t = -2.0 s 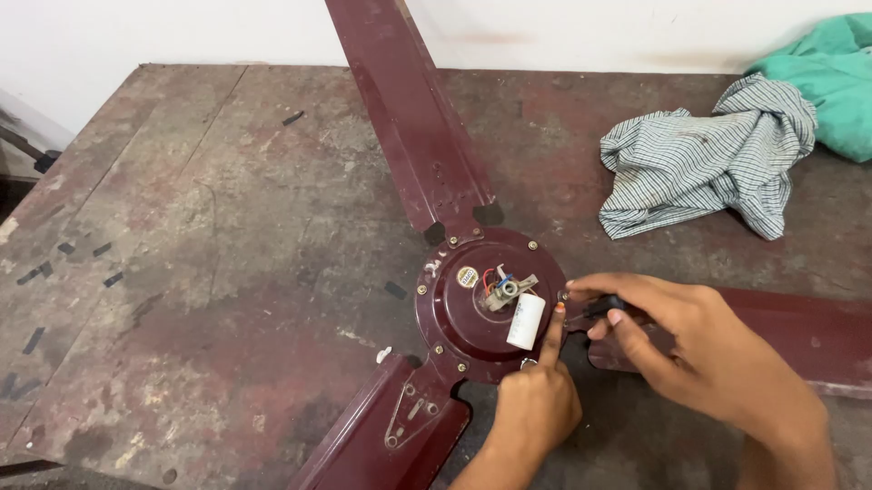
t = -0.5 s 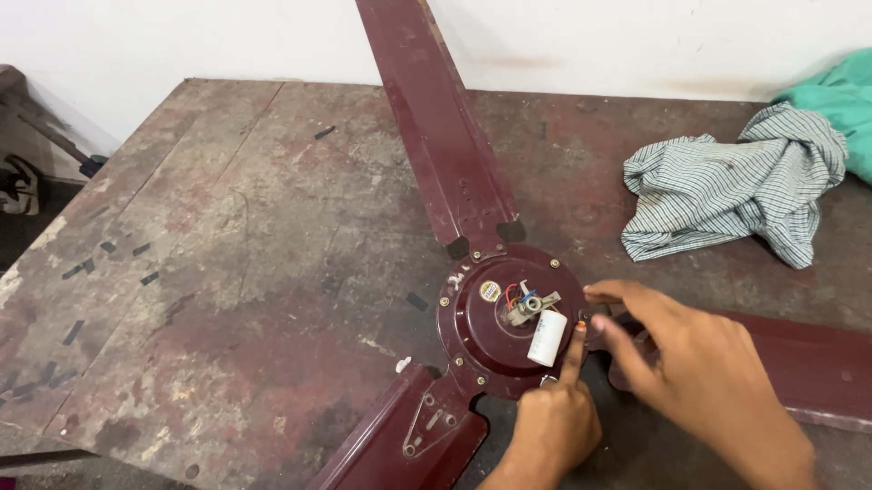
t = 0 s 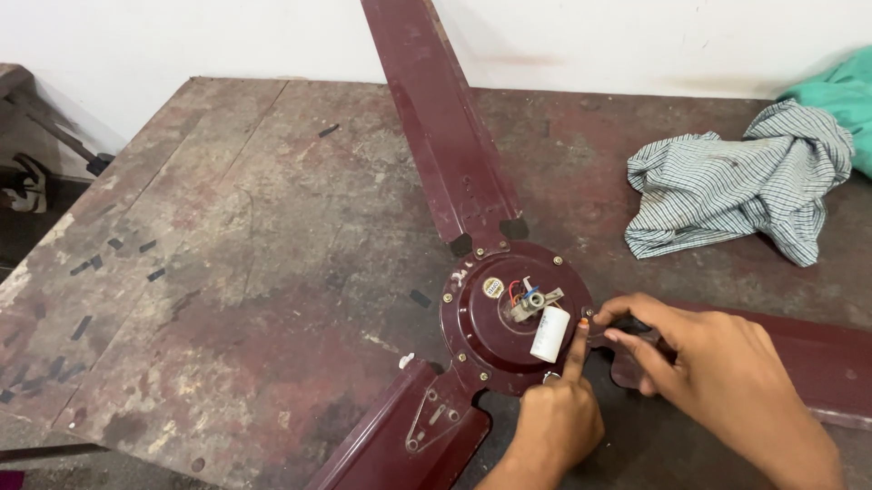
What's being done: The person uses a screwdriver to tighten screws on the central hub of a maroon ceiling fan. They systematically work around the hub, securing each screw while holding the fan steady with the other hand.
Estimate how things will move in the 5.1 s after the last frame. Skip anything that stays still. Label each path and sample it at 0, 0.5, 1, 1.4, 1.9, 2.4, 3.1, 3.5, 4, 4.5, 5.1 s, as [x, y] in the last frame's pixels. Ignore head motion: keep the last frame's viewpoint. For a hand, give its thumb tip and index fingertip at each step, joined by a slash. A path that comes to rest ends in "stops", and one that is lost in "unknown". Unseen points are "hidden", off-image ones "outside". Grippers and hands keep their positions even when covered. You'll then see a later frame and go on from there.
black-handled screwdriver: [628, 335] [626, 310] [624, 324] [625, 315] [612, 308] [653, 296] [631, 276] [625, 277] [637, 277] [636, 278] [629, 280]
right hand: [615, 343]/[604, 314] [609, 323]/[625, 302] [623, 348]/[608, 306] [617, 334]/[615, 311] [593, 320]/[604, 300] [644, 305]/[658, 279] [622, 272]/[639, 256] [616, 281]/[632, 263] [631, 273]/[645, 258] [625, 273]/[643, 258] [620, 278]/[635, 261]

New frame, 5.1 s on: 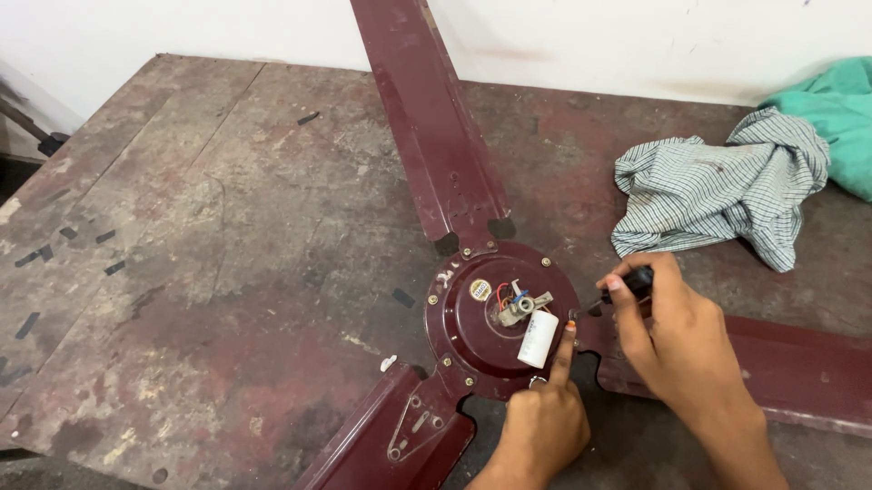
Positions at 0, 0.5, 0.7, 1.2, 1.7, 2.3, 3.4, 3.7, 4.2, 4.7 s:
black-handled screwdriver: [621, 290] [631, 318] [625, 315] [625, 318] [619, 318] [616, 324] [629, 309] [632, 311] [609, 310] [617, 322]
right hand: [613, 287]/[628, 271] [614, 322]/[629, 300] [616, 325]/[623, 298] [611, 326]/[618, 296] [607, 325]/[614, 296] [609, 340]/[607, 307] [603, 316]/[631, 294] [609, 318]/[626, 294] [599, 329]/[602, 275] [599, 341]/[599, 303]

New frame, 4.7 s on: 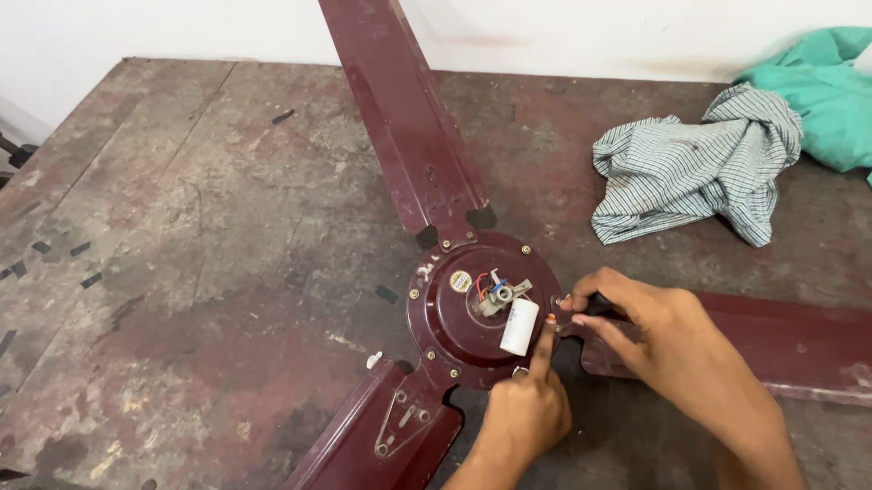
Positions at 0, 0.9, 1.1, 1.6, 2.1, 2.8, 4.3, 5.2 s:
black-handled screwdriver: [597, 308] [595, 304] [590, 302] [618, 297] [602, 296] [596, 299] [606, 311] [590, 308]
right hand: [579, 327]/[579, 289] [583, 320]/[585, 291] [573, 311]/[579, 282] [611, 307]/[617, 274] [594, 307]/[605, 277] [586, 311]/[595, 281] [608, 326]/[608, 295] [605, 276]/[592, 304]

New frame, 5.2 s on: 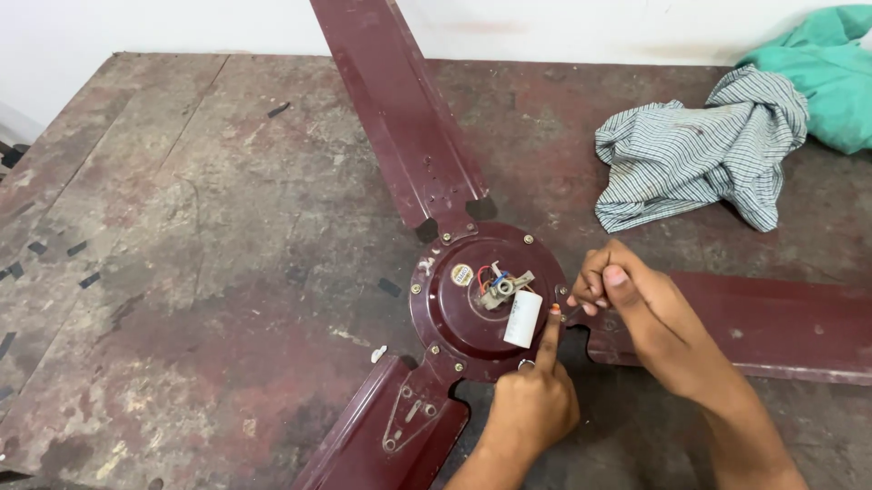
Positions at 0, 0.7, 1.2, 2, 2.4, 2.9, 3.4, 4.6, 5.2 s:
black-handled screwdriver: [597, 297] [595, 297] [603, 285] [620, 306] [613, 301] [624, 310] [615, 315] [606, 315] [631, 305]
right hand: [612, 264]/[598, 293] [604, 266]/[592, 296] [627, 247]/[618, 278] [644, 306]/[621, 326] [631, 305]/[610, 312] [644, 311]/[630, 327] [649, 289]/[672, 332] [626, 277]/[613, 336] [666, 278]/[682, 330]

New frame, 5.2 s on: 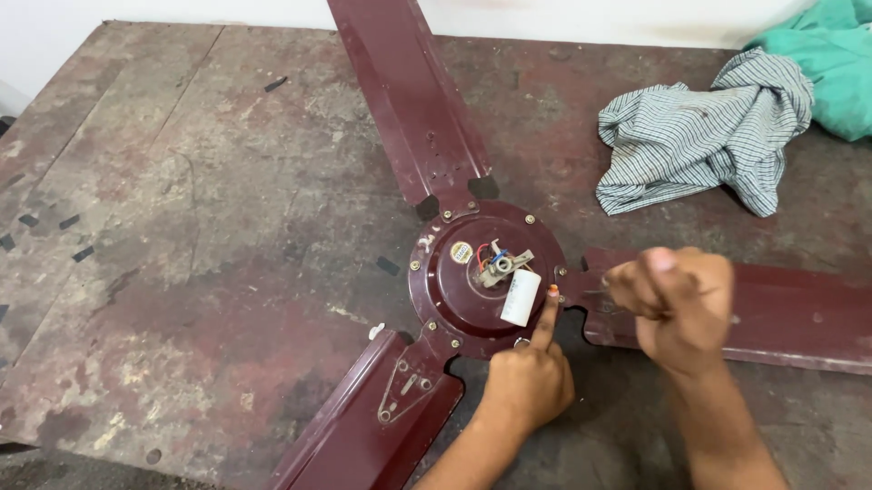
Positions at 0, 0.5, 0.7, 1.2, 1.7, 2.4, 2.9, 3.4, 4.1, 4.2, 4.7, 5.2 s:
black-handled screwdriver: [631, 282] [623, 257] [623, 258] [608, 257] [616, 251] [608, 267] [612, 267] [607, 260] [598, 264] [596, 265] [598, 253] [589, 256]
right hand: [667, 255]/[680, 307] [682, 224]/[646, 266] [679, 224]/[646, 266] [617, 258]/[596, 268] [606, 252]/[600, 240] [590, 286]/[578, 256] [604, 287]/[592, 260] [593, 283]/[589, 254] [580, 285]/[578, 257] [580, 287]/[580, 258] [578, 280]/[575, 217] [577, 267]/[580, 226]

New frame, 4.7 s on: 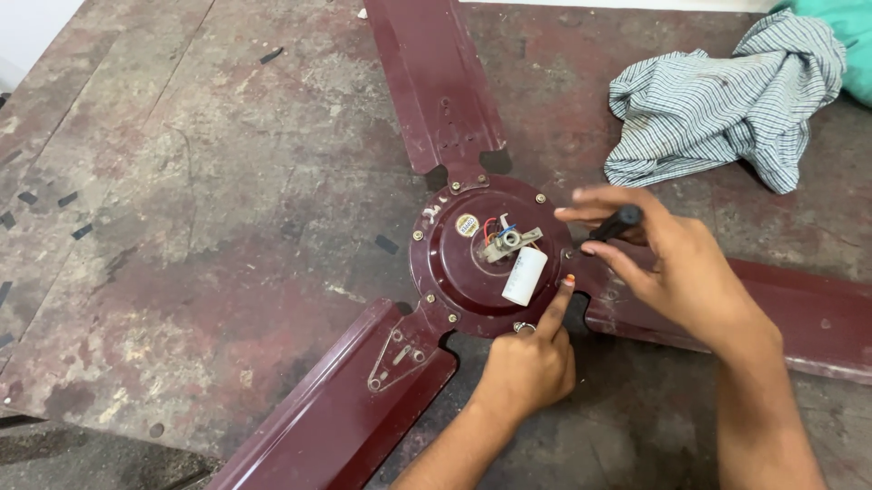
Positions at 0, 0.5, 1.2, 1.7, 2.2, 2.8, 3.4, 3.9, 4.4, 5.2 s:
black-handled screwdriver: [610, 227] [601, 230] [599, 225] [615, 224] [639, 213] [594, 144] [578, 154] [569, 160] [568, 164] [578, 164]
left hand: [560, 345]/[550, 343] [559, 345]/[549, 346] [567, 346]/[552, 346] [540, 297]/[490, 285] [544, 284]/[472, 251] [542, 281]/[470, 248] [541, 284]/[474, 246] stops
right hand: [589, 256]/[586, 188] [588, 242]/[591, 198] [583, 228]/[603, 188] [613, 222]/[624, 193] [641, 225]/[648, 189] [596, 145]/[618, 89] [577, 162]/[591, 116] [554, 164]/[575, 129] [555, 163]/[567, 131] [581, 168]/[579, 111]

